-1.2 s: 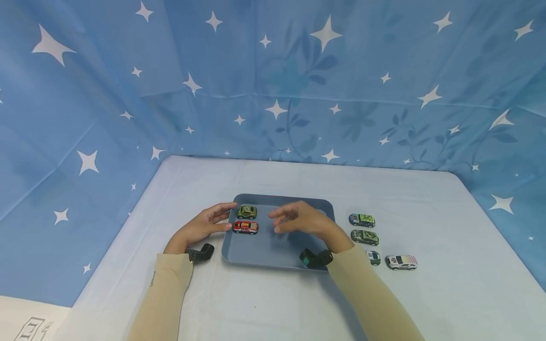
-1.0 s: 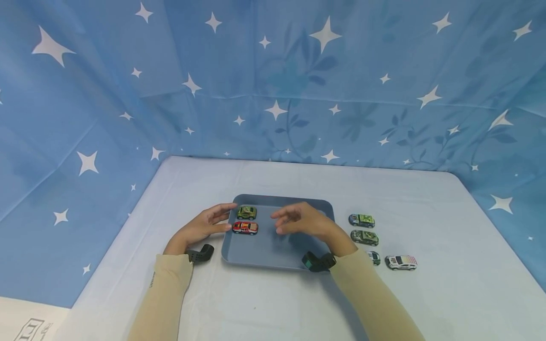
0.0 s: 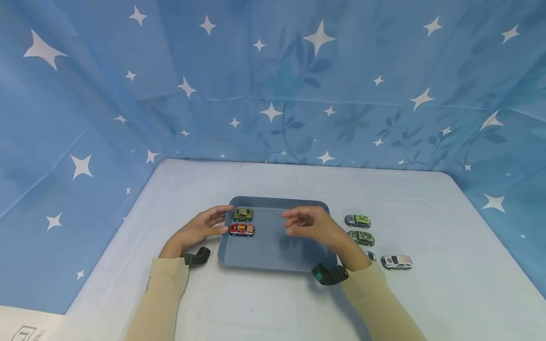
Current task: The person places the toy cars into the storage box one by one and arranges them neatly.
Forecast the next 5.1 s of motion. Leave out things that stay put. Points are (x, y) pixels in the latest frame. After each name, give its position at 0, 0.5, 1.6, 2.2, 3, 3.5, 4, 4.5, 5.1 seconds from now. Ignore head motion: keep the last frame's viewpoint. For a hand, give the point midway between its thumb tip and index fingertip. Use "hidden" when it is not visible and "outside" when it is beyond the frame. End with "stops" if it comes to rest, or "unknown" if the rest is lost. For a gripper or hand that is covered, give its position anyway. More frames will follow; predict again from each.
right hand: (289, 225) (299, 225) (316, 229) (323, 233) (331, 242) (339, 245) (349, 245) (361, 242) (373, 241)

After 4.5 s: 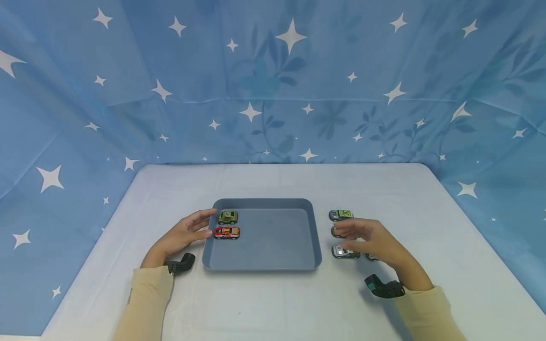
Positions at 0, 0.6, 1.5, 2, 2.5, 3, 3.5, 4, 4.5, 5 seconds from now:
white toy car with pink checkered rear: (377, 256) (377, 256) (377, 256) (377, 256) (381, 252) (380, 250) (375, 246) (370, 243) (364, 239) (358, 236)
right hand: (342, 236) (354, 235) (376, 241) (381, 248) (382, 256) (381, 254) (376, 250) (371, 246) (365, 242) (358, 239)

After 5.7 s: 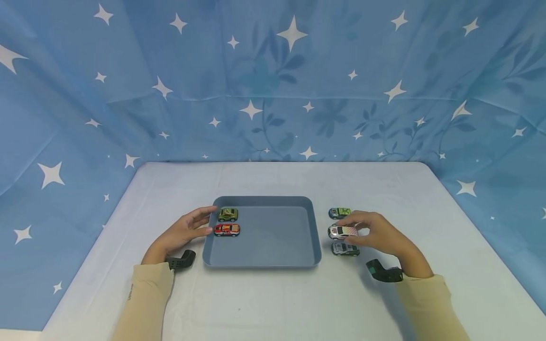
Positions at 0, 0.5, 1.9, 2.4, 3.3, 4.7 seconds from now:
white toy car with pink checkered rear: (343, 232) (333, 231) (303, 233) (293, 235) (276, 237) (252, 241)
right hand: (345, 235) (335, 234) (306, 235) (295, 238) (278, 239) (254, 244)

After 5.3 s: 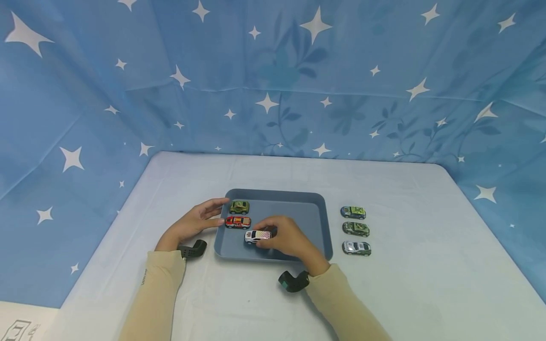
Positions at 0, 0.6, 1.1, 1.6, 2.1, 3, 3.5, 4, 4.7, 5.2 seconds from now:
white toy car with pink checkered rear: (258, 236) (249, 235) (242, 237) (237, 238) stops
right hand: (259, 239) (249, 238) (242, 238) (237, 241) (235, 242) (251, 236) (268, 233) (284, 232) (303, 229) (315, 226)

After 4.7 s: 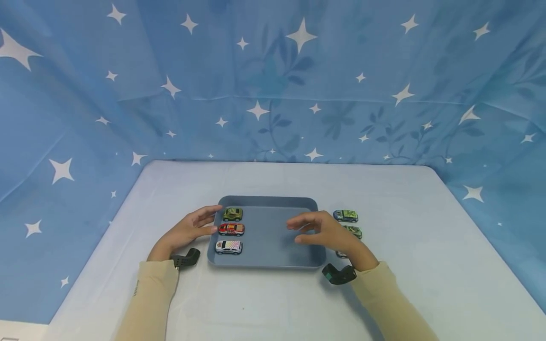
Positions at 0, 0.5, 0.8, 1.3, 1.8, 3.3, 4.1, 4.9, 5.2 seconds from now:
right hand: (295, 234) (307, 230) (316, 225) (325, 217) (336, 213) (349, 214) (350, 216) (345, 211) (341, 212)

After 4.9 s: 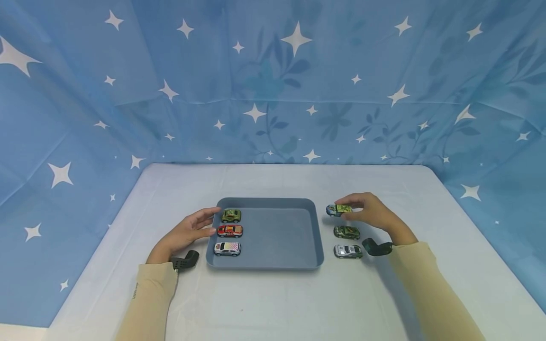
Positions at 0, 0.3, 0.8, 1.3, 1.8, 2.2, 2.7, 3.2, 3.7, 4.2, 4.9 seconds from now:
lime green and blue toy car: (339, 209) (335, 210) (327, 209) (320, 210) (310, 210) (299, 213) (290, 212) (284, 212) (278, 212) (274, 212) (266, 214)
right hand: (343, 212) (339, 212) (331, 213) (324, 212) (313, 212) (302, 214) (293, 215) (287, 215) (281, 214) (276, 214) (269, 215)

